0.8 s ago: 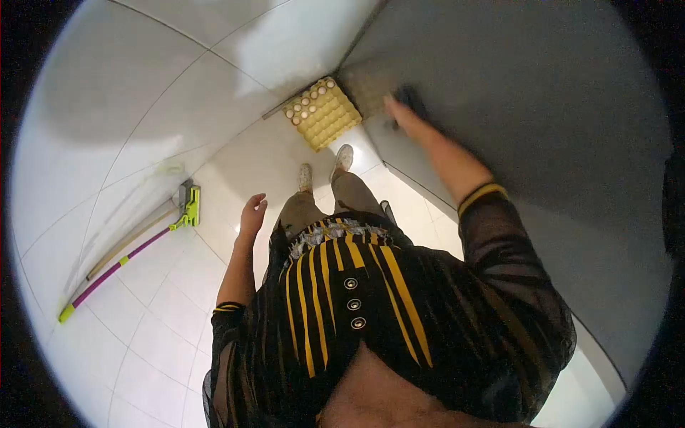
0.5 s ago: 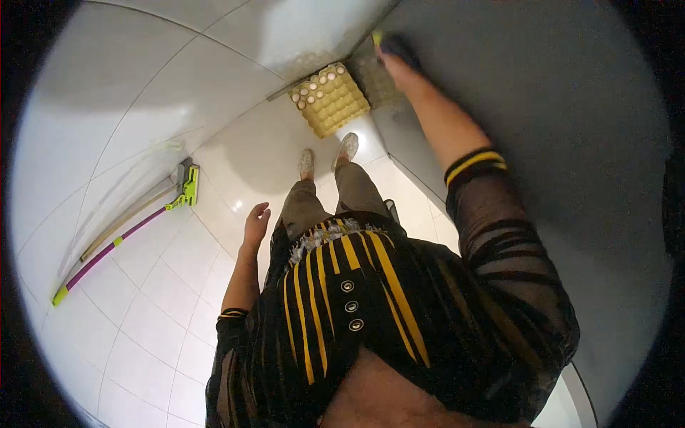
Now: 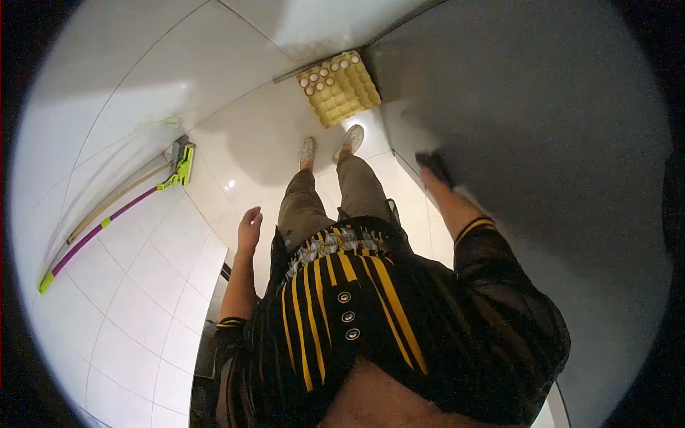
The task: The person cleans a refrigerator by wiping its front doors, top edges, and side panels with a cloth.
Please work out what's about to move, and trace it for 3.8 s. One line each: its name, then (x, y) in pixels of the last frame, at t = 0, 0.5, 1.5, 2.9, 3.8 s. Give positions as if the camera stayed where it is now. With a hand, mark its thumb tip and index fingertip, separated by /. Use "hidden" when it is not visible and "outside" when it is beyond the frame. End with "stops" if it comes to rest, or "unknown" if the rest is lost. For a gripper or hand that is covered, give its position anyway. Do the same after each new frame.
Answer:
gray and yellow cleaning cloth: (435, 167) (405, 68) (378, 265) (392, 318) (399, 301)
left hand: (260, 214)/(258, 208) (280, 223)/(278, 218) (546, 235)/(535, 224) unknown
right hand: (414, 129)/(421, 122) (392, 65)/(397, 60) (379, 266)/(369, 267) (392, 322)/(381, 318) (399, 309)/(384, 303)

